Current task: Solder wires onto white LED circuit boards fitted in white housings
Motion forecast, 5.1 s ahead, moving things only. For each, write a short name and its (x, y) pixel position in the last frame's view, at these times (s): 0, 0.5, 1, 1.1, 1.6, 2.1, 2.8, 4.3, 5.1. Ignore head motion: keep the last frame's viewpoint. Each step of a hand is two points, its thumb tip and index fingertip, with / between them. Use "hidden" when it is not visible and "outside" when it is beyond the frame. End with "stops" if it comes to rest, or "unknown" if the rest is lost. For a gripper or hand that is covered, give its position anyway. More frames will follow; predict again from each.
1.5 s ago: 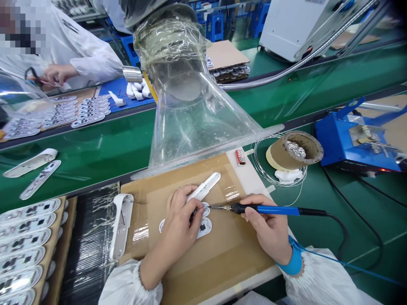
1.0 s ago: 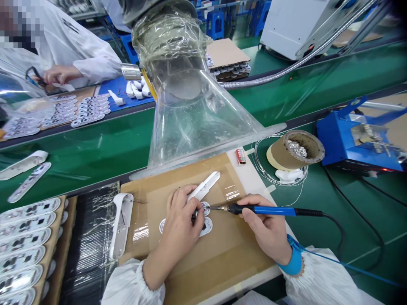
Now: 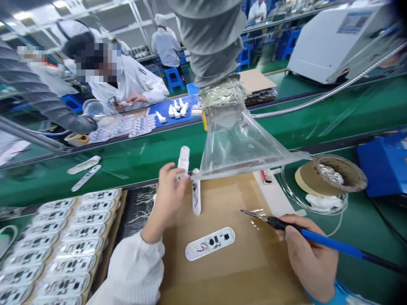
blue soldering iron: (305, 234) (301, 235) (279, 226) (282, 224) (289, 226) (318, 238) (303, 246) (299, 246) (296, 245)
white plastic housing: (183, 164) (155, 163) stops
white oval LED circuit board: (196, 192) (173, 159) stops
white plastic housing: (154, 225) (144, 236) (237, 221) (244, 225) (252, 227) (234, 216) (228, 216) (227, 212) (228, 211)
white oval LED circuit board: (211, 243) (211, 243) (211, 243) (211, 243) (211, 243) (211, 243) (232, 234) (236, 232) (237, 232)
left hand: (185, 179)/(185, 177) (160, 203)/(165, 206) (216, 213)/(218, 220) (225, 219)/(228, 223) (234, 226)/(237, 235) (221, 232)/(227, 240) (219, 233)/(226, 236) (220, 231)/(225, 234) (222, 229)/(225, 234)
right hand: (285, 225)/(282, 221) (282, 226)/(280, 221) (261, 217)/(256, 205) (262, 216)/(257, 206) (267, 216)/(264, 208) (297, 230)/(292, 216) (278, 234)/(271, 236) (274, 237)/(268, 237) (272, 237)/(266, 236)

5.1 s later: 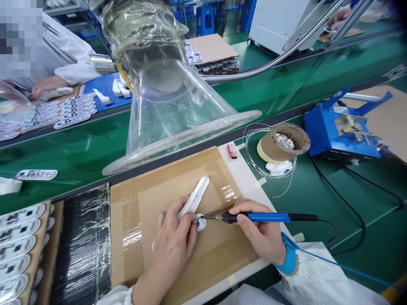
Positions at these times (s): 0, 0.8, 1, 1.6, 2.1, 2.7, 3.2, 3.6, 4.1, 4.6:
blue soldering iron: (257, 217) (263, 216) (268, 215) (261, 212) (256, 212) (245, 217) (244, 219) (247, 218) (243, 216) (242, 217)
white plastic housing: (193, 199) (194, 198) (185, 192) (179, 193) (182, 193) stops
white oval LED circuit board: (198, 223) (199, 222) (189, 216) (177, 219) (180, 217) (179, 220) stops
left hand: (190, 219)/(194, 223) (190, 220)/(194, 223) (182, 213)/(185, 216) (172, 213)/(178, 217) (178, 213)/(183, 217) (179, 216)/(183, 222) stops
right hand: (237, 215)/(231, 216) (241, 211)/(235, 214) (245, 208)/(239, 211) (243, 206)/(236, 207) (235, 207)/(228, 209) (225, 214)/(220, 216) (224, 215)/(218, 217) (227, 214)/(221, 216) (225, 211)/(218, 212) (223, 212)/(217, 214)

